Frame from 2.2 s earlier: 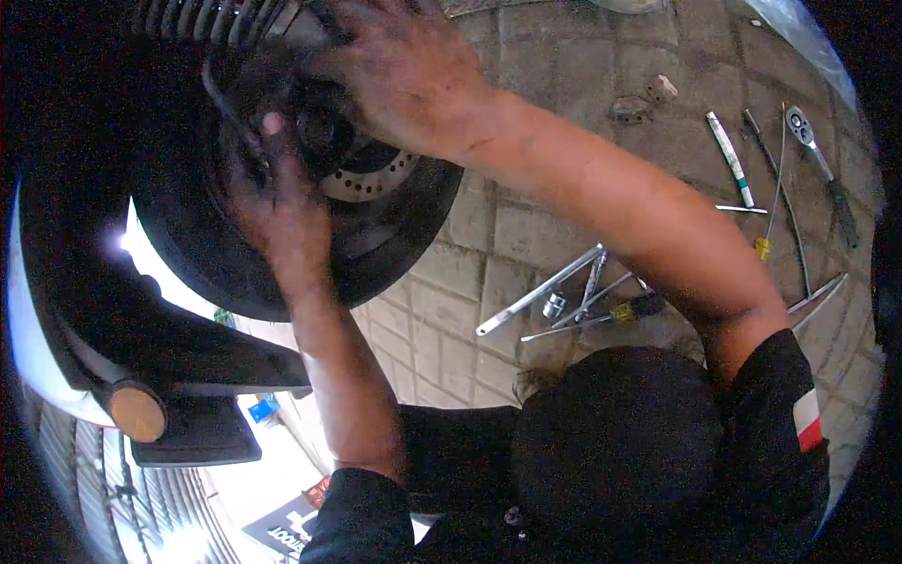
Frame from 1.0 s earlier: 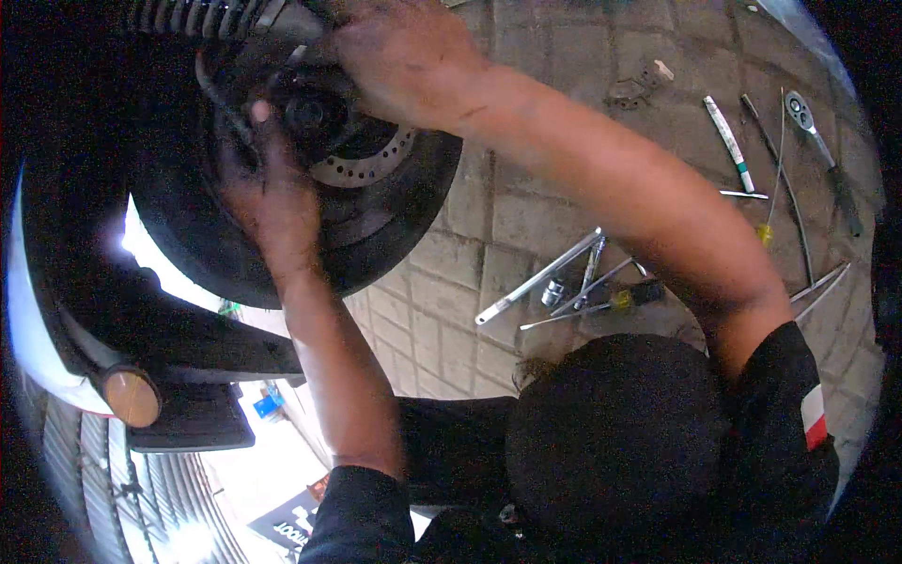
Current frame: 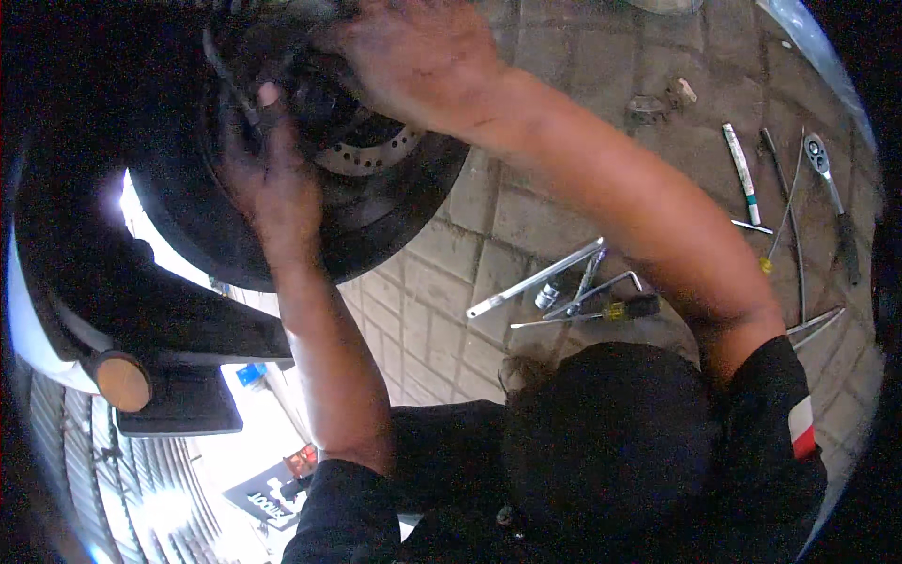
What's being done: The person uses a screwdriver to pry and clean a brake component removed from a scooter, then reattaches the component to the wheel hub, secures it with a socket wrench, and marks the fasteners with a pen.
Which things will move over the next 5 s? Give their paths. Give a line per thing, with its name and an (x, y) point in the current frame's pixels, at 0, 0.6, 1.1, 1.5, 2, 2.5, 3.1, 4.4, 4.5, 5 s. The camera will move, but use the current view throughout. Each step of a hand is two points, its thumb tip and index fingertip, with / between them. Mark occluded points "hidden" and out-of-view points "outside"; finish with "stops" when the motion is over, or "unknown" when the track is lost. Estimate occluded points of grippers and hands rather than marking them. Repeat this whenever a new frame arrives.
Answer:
black brake caliper: (313, 96) (309, 95) (309, 86) (303, 92) (299, 106) (298, 105) (306, 104) (292, 115) (287, 112) (300, 89)
left hand: (274, 85)/(252, 81) (277, 149)/(258, 103) (296, 168)/(273, 135) (291, 168)/(255, 145) (233, 174)/(262, 147) (270, 156)/(266, 157) (292, 173)/(253, 163) (322, 150)/(299, 127) (269, 157)/(288, 113) (324, 156)/(280, 139)
right hand: (343, 44)/(315, 15) (347, 38)/(319, 8) (344, 35)/(313, 7) (346, 40)/(334, 27) (347, 56)/(345, 50) (343, 72)/(348, 62) (352, 57)/(353, 45) (325, 118)/(292, 52) (310, 115)/(287, 44) (466, 99)/(452, 60)

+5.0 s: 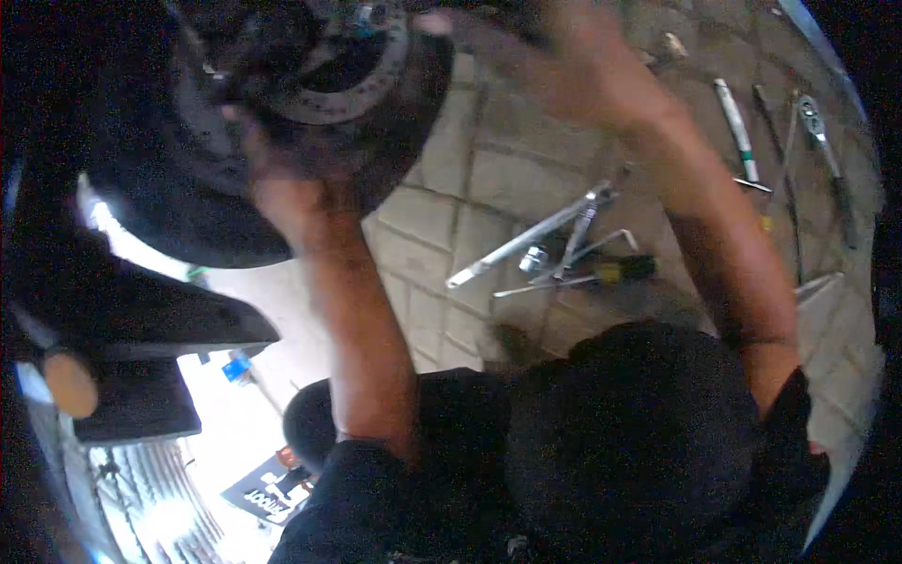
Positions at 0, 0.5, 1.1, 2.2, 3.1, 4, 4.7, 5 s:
black brake caliper: (265, 35) (268, 41) (272, 21) (233, 115) (281, 66) (275, 95) (247, 112) (235, 120)
left hand: (288, 105)/(241, 91) (305, 113)/(254, 91) (221, 105)/(245, 60) (246, 88)/(285, 24) (288, 74)/(325, 43) (275, 77)/(301, 35) (259, 86)/(268, 62) (339, 95)/(282, 95)
right hand: (450, 25)/outside (640, 168)/(639, 147) (466, 129)/(456, 107) (312, 75)/(322, 56) (358, 61)/(355, 69) (327, 59)/(336, 29) (512, 189)/(511, 167) (588, 257)/(580, 246)

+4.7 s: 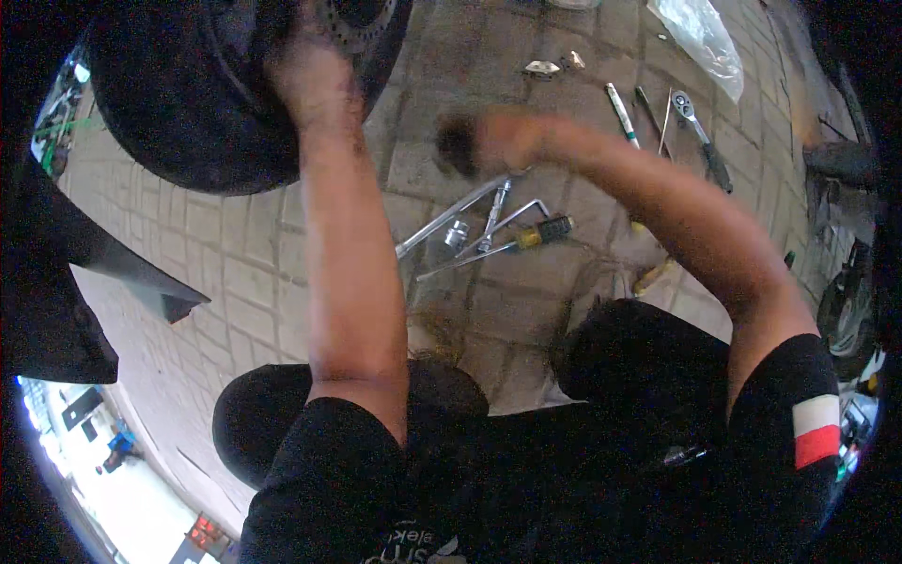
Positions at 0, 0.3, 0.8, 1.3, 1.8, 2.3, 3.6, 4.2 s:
socket extension with green band: (495, 214) (488, 218) (528, 118) outside outside outside outside outside
left hand: outside (341, 31)/(290, 13) (462, 85)/(475, 116) outside outside outside outside outside
right hand: (450, 157)/(444, 143) (504, 234)/(493, 227) (540, 120)/(520, 80) (539, 10)/outside (520, 7)/outside outside (515, 9)/outside outside

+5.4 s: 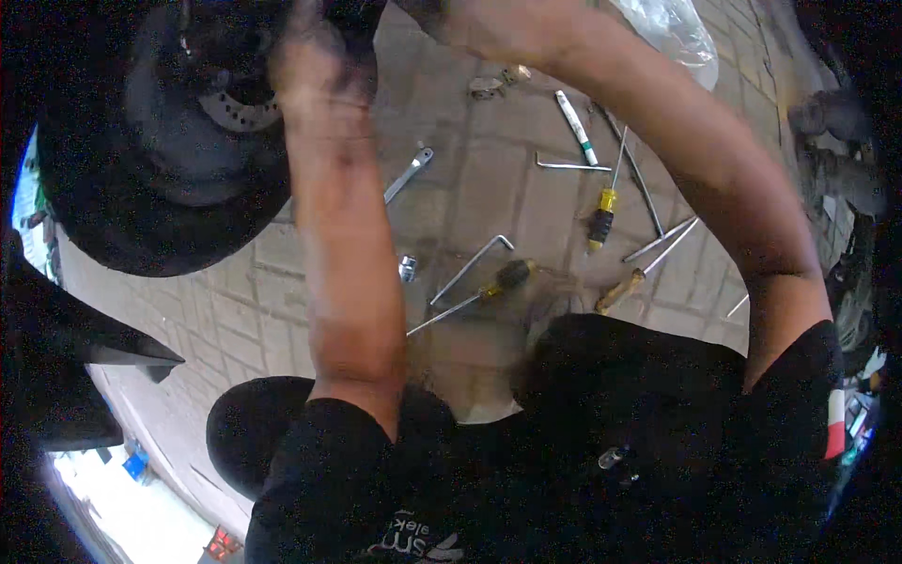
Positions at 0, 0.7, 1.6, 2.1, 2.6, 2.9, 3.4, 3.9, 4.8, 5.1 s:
socket extension with green band: hidden hidden (491, 154) (495, 212) (470, 174) (464, 162) (458, 179) (454, 120) (290, 67) (317, 69)
ratchet wrench with black grip: (671, 139) (671, 139) (671, 139) (671, 139) (669, 121) (608, 174) (543, 222) (556, 175) (421, 74) (458, 87)
left hand: outside outside (476, 177)/(467, 171) (497, 225)/(480, 218) (463, 170)/(480, 166) (471, 159)/(484, 156) (477, 178)/(491, 185) (478, 128)/(463, 122) (327, 100)/(335, 77) (500, 104)/(484, 64)
right hand: outside (372, 7)/outside (620, 275)/(617, 257) (609, 224)/(617, 214) (655, 115)/(664, 106) (624, 145)/(615, 136) (534, 212)/(538, 197) (523, 178)/(534, 124) (385, 84)/(369, 50) (351, 86)/(363, 50)

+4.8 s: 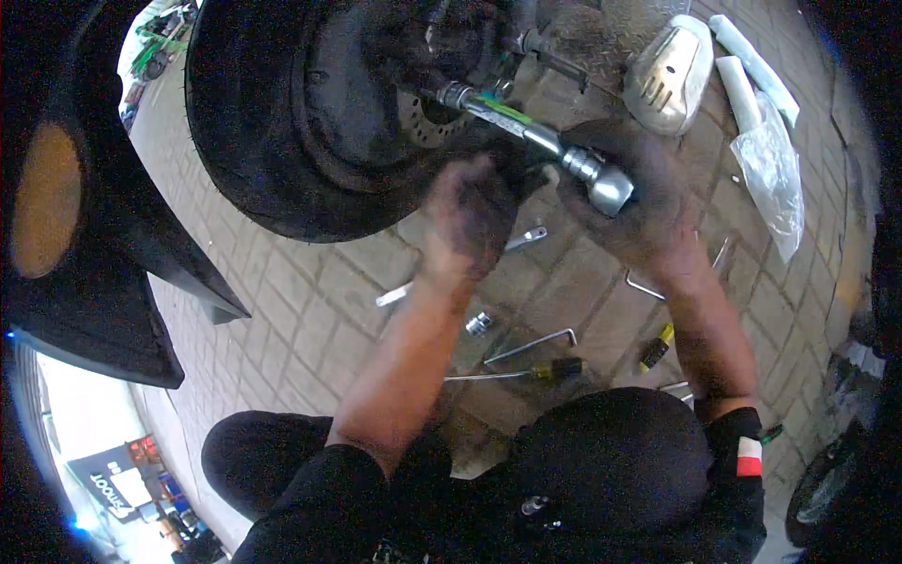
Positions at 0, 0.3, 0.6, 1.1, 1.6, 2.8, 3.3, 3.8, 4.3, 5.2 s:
socket extension with green band: (500, 118) (501, 123) (504, 123) (551, 113) (570, 63) hidden (632, 254) (655, 276) (683, 279) (689, 277)
ratchet wrench with black grip: (603, 190) (612, 204) (623, 199) (606, 197) (660, 125) (670, 146) (670, 327) (662, 348) (666, 359) (670, 362)
long chrome breaker bar: (409, 290) (409, 290) (409, 290) (409, 290) (409, 290) hidden (457, 265) (480, 310) (524, 311) (566, 315)
left hand: (514, 165)/(525, 145) (631, 227)/(631, 185) (645, 228)/(641, 195) (555, 204)/(579, 172) (525, 83)/(517, 64) (612, 213)/(602, 179) (451, 277)/(449, 268) (486, 334)/(473, 304) (509, 352)/(509, 322) (547, 333)/(533, 324)
right hand: (571, 181)/(576, 148) (555, 175)/(578, 150) (560, 158)/(579, 154) (555, 182)/(579, 162) (581, 98)/(599, 98) (611, 65)/(619, 81) (686, 283)/(685, 276) (669, 321)/(664, 308) (693, 329)/(685, 309) (694, 335)/(690, 309)

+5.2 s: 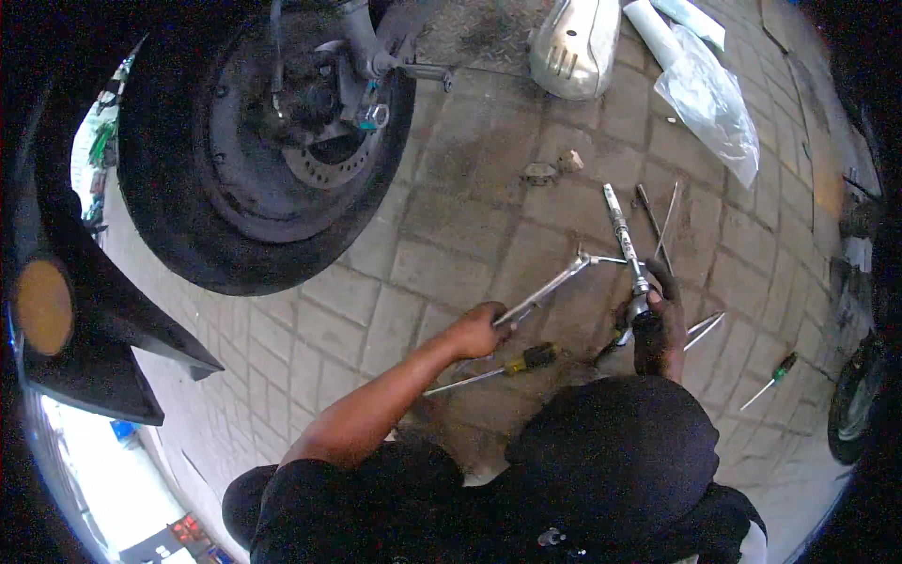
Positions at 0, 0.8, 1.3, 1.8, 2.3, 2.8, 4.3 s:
socket extension with green band: (622, 233) (565, 224) (541, 229) stops
ratchet wrench with black grip: (630, 324) (536, 286) (529, 309) stops
long chrome breaker bar: (528, 303) (462, 284) (473, 295) (480, 311) stops
short chrome socket: hidden (467, 314) (496, 316) (529, 318) (529, 318) (529, 318) hidden
L-shaped hex key: hidden (458, 262) (469, 281) (483, 294) (504, 314) stops
white and teal marker pen: (614, 215) (614, 215) (602, 201) (587, 221) (687, 193) (319, 217) (356, 194)
white marker cap: hidden hidden hidden (573, 261) (402, 374) (321, 417) (324, 394)
left hand: (512, 325)/(499, 321) (471, 276)/(473, 282) (493, 322)/(491, 304) (521, 284)/(512, 261) (403, 378)/(407, 376) (328, 428)/(327, 412) (331, 408)/(328, 390)
right hand: (653, 289)/(648, 264) (525, 277)/(524, 248) (595, 248)/(597, 227) (590, 229)/(589, 217) (655, 206)/(642, 181) (345, 193)/(333, 167) (373, 183)/(361, 158)

